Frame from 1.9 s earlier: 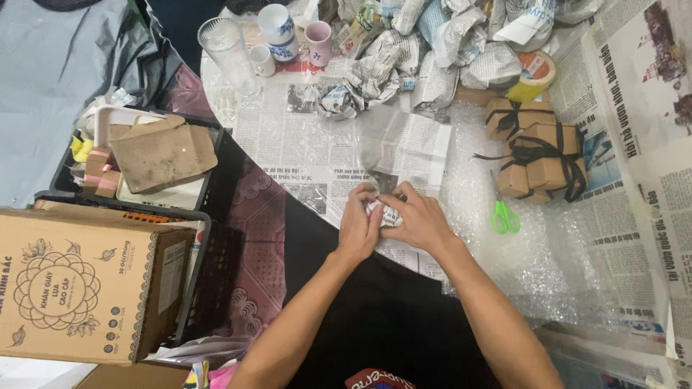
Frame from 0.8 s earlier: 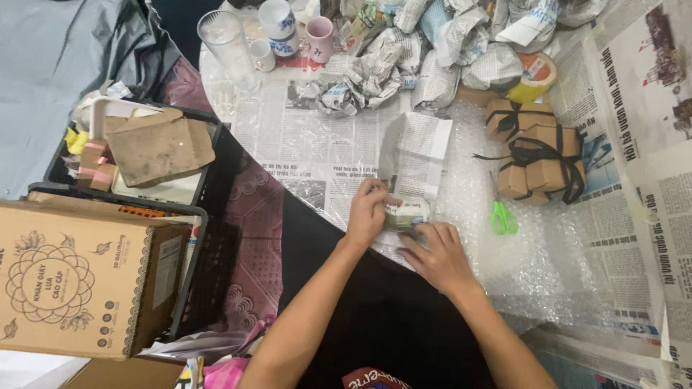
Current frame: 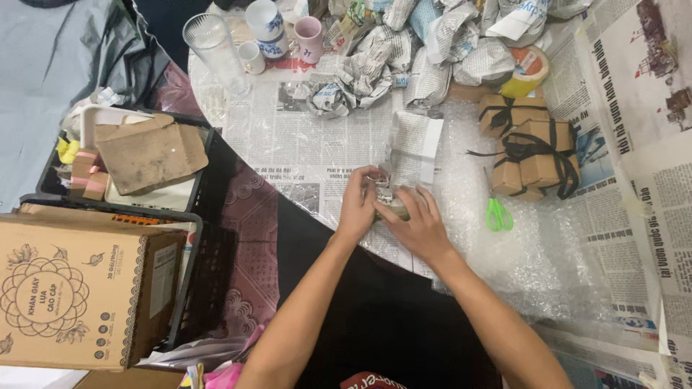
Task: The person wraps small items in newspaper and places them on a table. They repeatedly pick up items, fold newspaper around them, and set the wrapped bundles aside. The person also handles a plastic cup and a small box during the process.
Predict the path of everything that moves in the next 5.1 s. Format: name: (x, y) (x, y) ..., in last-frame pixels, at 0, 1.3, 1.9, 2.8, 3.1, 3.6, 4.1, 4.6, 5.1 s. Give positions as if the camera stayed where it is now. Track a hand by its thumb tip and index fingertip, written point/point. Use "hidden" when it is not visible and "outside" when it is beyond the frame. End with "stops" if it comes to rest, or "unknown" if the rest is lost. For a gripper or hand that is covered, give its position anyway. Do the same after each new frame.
newspaper-wrapped cup: (398, 200) (389, 198) (384, 193) (388, 193) (389, 193) (389, 191) stops
left hand: (373, 185)/(378, 173) (365, 217)/(363, 203) (365, 208)/(369, 198) (367, 184)/(357, 171) (366, 183)/(347, 162) (366, 183)/(369, 177) (362, 183)/(373, 183) (368, 174)/(374, 177) (356, 171)/(368, 172)
right hand: (381, 221)/(383, 201) (373, 208)/(384, 188) (374, 205)/(385, 187) (375, 202)/(385, 186) (376, 200)/(385, 187) (375, 199)/(386, 187) (376, 196)/(387, 187) (377, 199)/(387, 184) (379, 202)/(369, 190)

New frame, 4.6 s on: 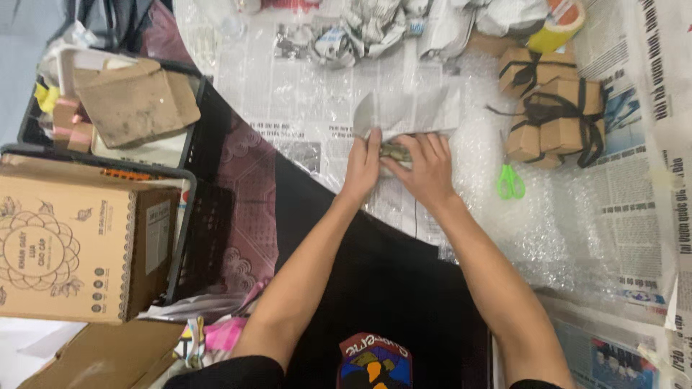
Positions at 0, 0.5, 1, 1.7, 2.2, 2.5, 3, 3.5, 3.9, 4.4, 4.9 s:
newspaper-wrapped cup: (400, 147) (396, 148) (397, 153) (398, 149) (391, 185) (383, 193) (372, 192) (376, 193) (381, 201) (387, 207) (395, 206)
left hand: (376, 132)/(381, 137) (362, 128)/(375, 130) (389, 181)/(378, 133) (381, 171)/(369, 132) (366, 188)/(360, 171) (364, 193)/(354, 176) (349, 187)/(354, 177) (356, 191)/(351, 180) (362, 198)/(354, 180) (363, 195)/(366, 182) (368, 195)/(368, 178)
right hand: (384, 160)/(396, 144) (385, 163)/(376, 150) (382, 157)/(382, 147) (437, 147)/(467, 124) (425, 199)/(413, 171) (427, 193)/(412, 174) (402, 217)/(408, 191) (395, 213)/(415, 194) (407, 206)/(408, 197) (405, 218)/(412, 180) (412, 207)/(416, 187)

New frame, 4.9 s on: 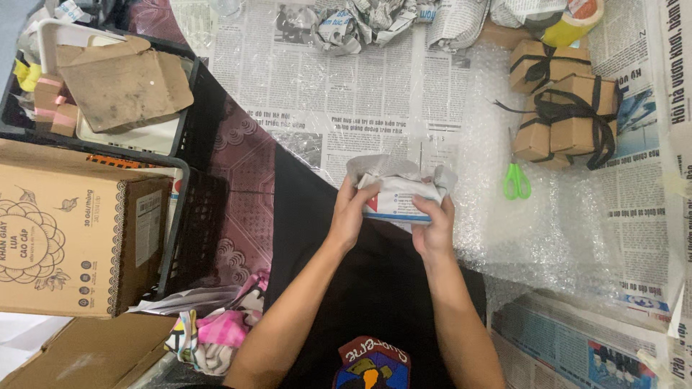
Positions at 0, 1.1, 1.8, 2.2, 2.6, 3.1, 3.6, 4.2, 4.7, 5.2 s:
newspaper-wrapped cup: (400, 198) (410, 208) (411, 206) (413, 213) (410, 217) (403, 224) (409, 215) (406, 209) (400, 227) (402, 246)
left hand: (373, 186)/(373, 167) (398, 209)/(400, 196) (399, 229)/(403, 155) (402, 248)/(405, 185) (399, 245)/(397, 193) (414, 254)/(408, 204) (422, 245)/(405, 184) (417, 235)/(399, 187) (414, 245)/(406, 188) (400, 272)/(410, 217)
right hand: (418, 199)/(422, 178) (429, 193)/(426, 186) (431, 197)/(428, 181) (425, 203)/(418, 187) (423, 203)/(416, 195) (417, 191)/(414, 188) (421, 182)/(415, 180) (427, 203)/(439, 199) (405, 231)/(416, 231) (423, 239)/(414, 211)

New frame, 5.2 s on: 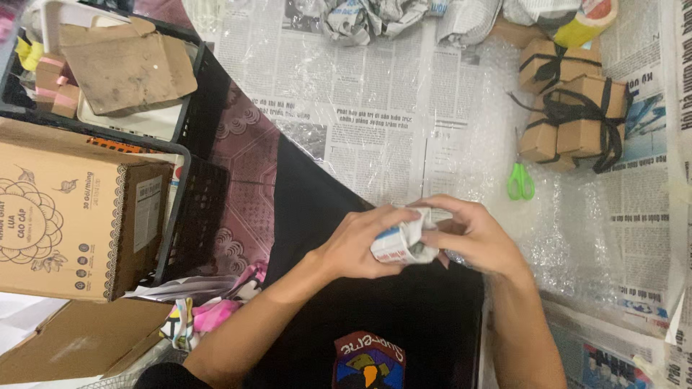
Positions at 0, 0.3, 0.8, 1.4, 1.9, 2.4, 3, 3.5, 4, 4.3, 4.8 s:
newspaper-wrapped cup: (403, 239) (398, 231) (397, 245) (394, 233) (397, 221) (400, 202) (451, 105) (495, 48) (572, 35) outside outside
left hand: (400, 264)/(413, 209) (403, 258)/(411, 198) (396, 276)/(416, 216) (396, 266)/(414, 200) (412, 248)/(419, 184) (411, 225)/(409, 154) (444, 138)/(449, 66) (491, 90)/(490, 30) (490, 87)/(489, 24) (416, 89)/(418, 71) (358, 53)/(351, 23)
right hand: (425, 232)/(417, 204) (422, 221)/(408, 198) (423, 228)/(419, 215) (410, 212)/(417, 197) (411, 196)/(418, 215) (398, 174)/(409, 199) (465, 56)/(467, 98) (491, 43)/(514, 25) (569, 34)/(589, 27) outside outside

